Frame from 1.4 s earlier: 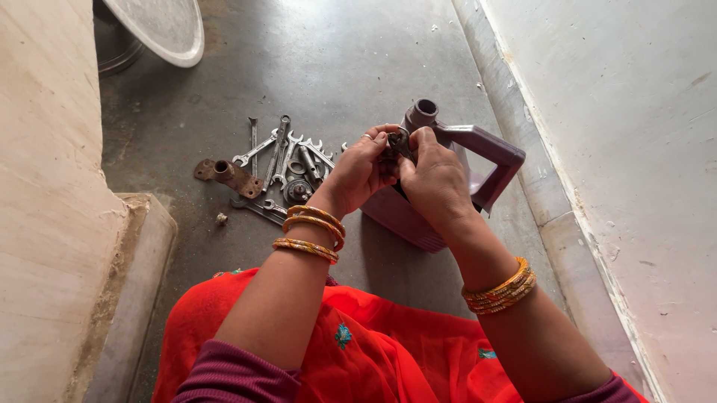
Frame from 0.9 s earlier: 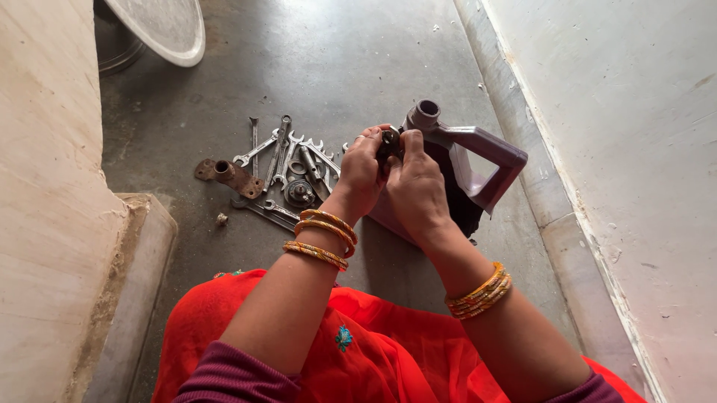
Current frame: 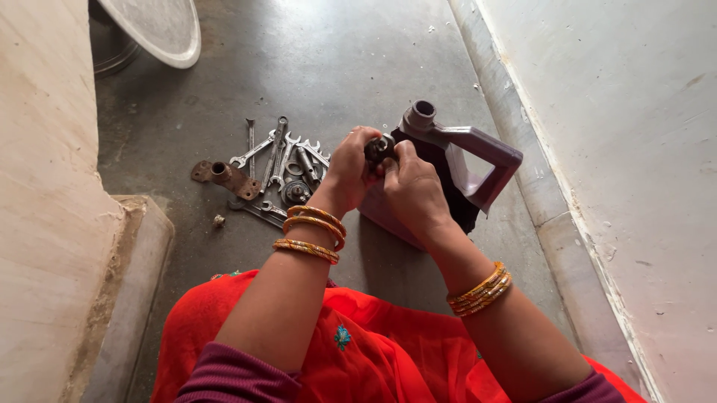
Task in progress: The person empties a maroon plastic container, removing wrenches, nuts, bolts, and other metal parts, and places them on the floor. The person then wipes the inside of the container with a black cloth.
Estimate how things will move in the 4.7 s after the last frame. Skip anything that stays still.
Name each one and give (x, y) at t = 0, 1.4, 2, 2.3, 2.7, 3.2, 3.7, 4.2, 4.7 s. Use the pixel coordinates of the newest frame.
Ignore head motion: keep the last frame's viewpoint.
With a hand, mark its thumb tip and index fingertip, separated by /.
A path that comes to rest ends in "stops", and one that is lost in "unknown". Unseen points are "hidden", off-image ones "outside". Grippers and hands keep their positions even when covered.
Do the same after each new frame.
small dark metal gear part: (379, 150) (369, 158) (363, 152) (366, 154) (367, 156) (369, 153) (372, 154) (375, 146) (376, 142)
steel open-ended wrench: (389, 153) (376, 160) (380, 146) (378, 150) (383, 148) (389, 145) (383, 151) (405, 125) (411, 142)
left hand: (368, 130)/(378, 135) (352, 122)/(377, 153) (323, 116)/(370, 145) (326, 116)/(371, 146) (332, 113)/(375, 149) (329, 112)/(380, 142) (337, 111)/(381, 139) (353, 118)/(376, 136) (362, 113)/(380, 127)
right hand: (389, 159)/(394, 159) (374, 166)/(377, 175) (379, 152)/(373, 171) (378, 158)/(381, 171) (402, 143)/(401, 165) (388, 149)/(385, 167) (381, 155)/(382, 171) (397, 128)/(388, 145) (386, 140)/(384, 141)

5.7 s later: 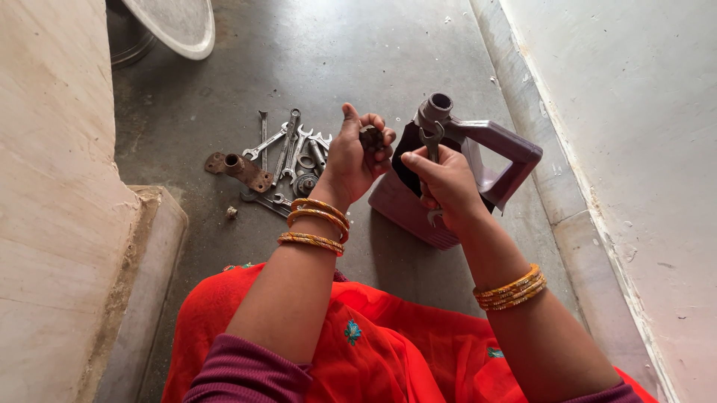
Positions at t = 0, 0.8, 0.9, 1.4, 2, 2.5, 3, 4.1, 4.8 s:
maroon cut-open plastic container: (462, 171) (462, 171) (462, 171) (462, 171) (445, 165) (441, 165) (439, 167) (447, 174) (449, 170)
small dark metal gear part: (371, 139) (323, 138) (318, 138) (299, 138) stops
steel open-ended wrench: (434, 162) (354, 204) (345, 200) (342, 199) stops
left hand: (344, 102)/(377, 127) (304, 164)/(311, 167) (303, 168)/(308, 170) (363, 121)/(372, 121) (427, 187)/(428, 176) (423, 189)/(425, 176) (418, 190)/(423, 178) (421, 184)/(427, 179) (408, 177)/(410, 173)
right hand: (408, 155)/(412, 161) (357, 201)/(344, 201) (347, 193)/(338, 196) (411, 161)/(399, 158) (425, 191)/(423, 188) (427, 189)/(427, 186) (425, 187)/(425, 184) (437, 209)/(434, 202) (430, 172)/(414, 169)

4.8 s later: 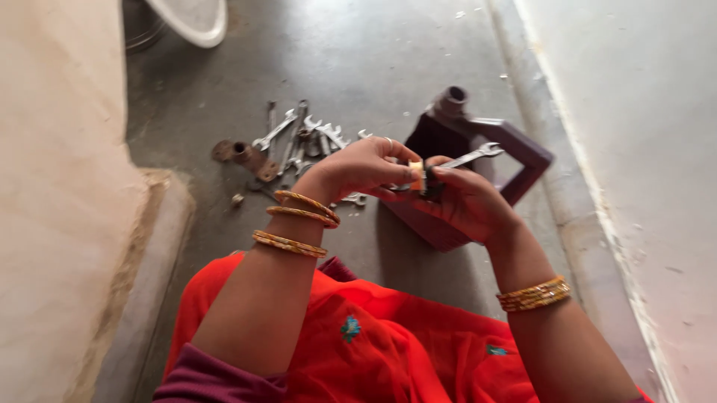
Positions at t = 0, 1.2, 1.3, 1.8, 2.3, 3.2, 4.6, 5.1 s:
maroon cut-open plastic container: (459, 168) (462, 163) (463, 165) (447, 190) (455, 165) (458, 166) (463, 172) (463, 172)
yellow tape roll: (417, 177) (304, 188) stops
shiny silver wrench: (462, 160) (354, 189) (348, 191) stops
left hand: (417, 174)/(420, 170) (411, 151)/(416, 138) (426, 162)/(435, 152) (411, 176)/(420, 174) (437, 196)/(435, 162) (442, 197)/(433, 161) (352, 182)/(335, 185) (340, 157)/(314, 143)
right hand: (439, 169)/(423, 166) (422, 162)/(423, 165) (435, 175)/(433, 182) (422, 238)/(420, 237) (421, 193)/(419, 184) (433, 192)/(426, 184) (346, 181)/(348, 183) (348, 172)/(341, 174)

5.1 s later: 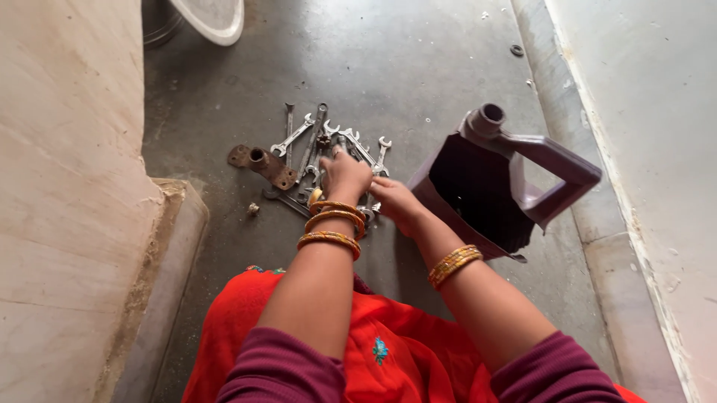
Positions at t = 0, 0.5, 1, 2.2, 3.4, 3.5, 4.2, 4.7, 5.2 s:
maroon cut-open plastic container: (488, 186) (491, 182) (493, 193) (488, 171) (486, 169) (486, 170) (500, 167) (484, 181) (484, 181)
red ring with brown flat strip: hidden hidden hidden hidden hidden hidden hidden (432, 173) (352, 187)
left hand: (360, 166)/(333, 148) (468, 184)/(476, 147) (480, 176)/(520, 151) (491, 179)/(522, 156) (482, 191)/(486, 159) (481, 193)/(486, 161) (483, 180)/(498, 179) (410, 159)/(410, 149) (340, 167)/(326, 168)
right hand: (367, 181)/(359, 182) (453, 193)/(453, 193) (467, 247)/(470, 242) (456, 177)/(465, 144) (463, 184)/(471, 165) (462, 186)/(470, 168) (469, 194)/(473, 184) (451, 157)/(438, 169) (377, 156)/(364, 168)

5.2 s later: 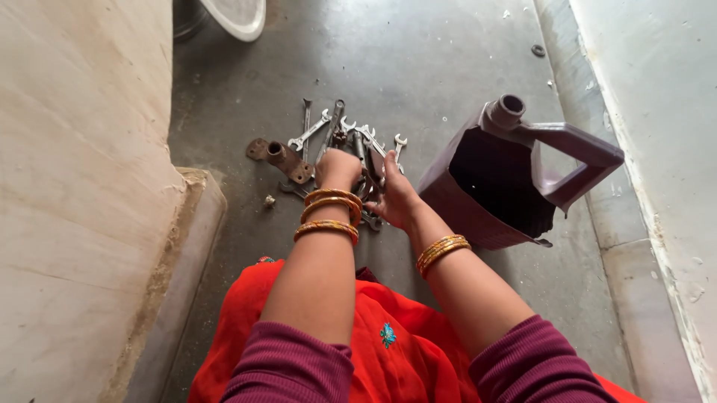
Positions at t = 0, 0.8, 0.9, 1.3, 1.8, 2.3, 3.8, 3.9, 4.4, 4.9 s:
left hand: (355, 162)/(340, 163) (455, 184)/(469, 152) (448, 185)/(455, 142) (435, 193)/(450, 140) (441, 195)/(439, 138) (446, 196)/(442, 139) (452, 191)/(444, 147) (451, 191)/(454, 152) (455, 191)/(462, 171) (454, 190)/(461, 161)
right hand: (392, 153)/(377, 164) (481, 222)/(471, 221) (477, 222)/(464, 217) (464, 188)/(463, 178) (456, 184)/(459, 169) (446, 183)/(452, 164) (439, 183)/(447, 153) (439, 188)/(445, 155) (436, 182)/(445, 153) (450, 184)/(456, 159)

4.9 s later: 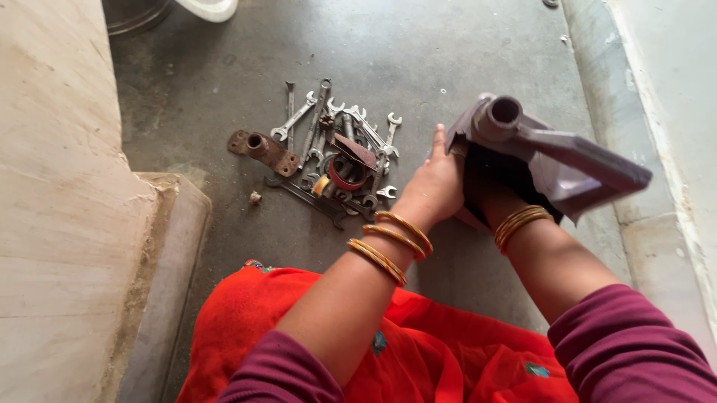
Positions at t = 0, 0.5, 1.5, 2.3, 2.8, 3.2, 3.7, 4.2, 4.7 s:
maroon cut-open plastic container: (518, 163) (501, 155) (501, 155) (516, 182) (509, 179) stops
rusty metal ring: hidden (496, 150) (275, 186) stops
left hand: (450, 180)/(458, 147) (419, 98)/(427, 54) (324, 74)/(304, 48) (457, 187)/(435, 128) (460, 191)/(450, 127) (467, 194)/(437, 130) (467, 200)/(451, 144) (470, 199)/(450, 139) (467, 196)/(434, 134)
right hand: (449, 170)/(456, 141) (482, 167)/(491, 134) (364, 135)/(361, 128) (488, 211)/(497, 190) (462, 202)/(476, 166) (463, 196)/(474, 165) (472, 197)/(480, 172) (478, 198)/(482, 177) (482, 196)/(482, 179)

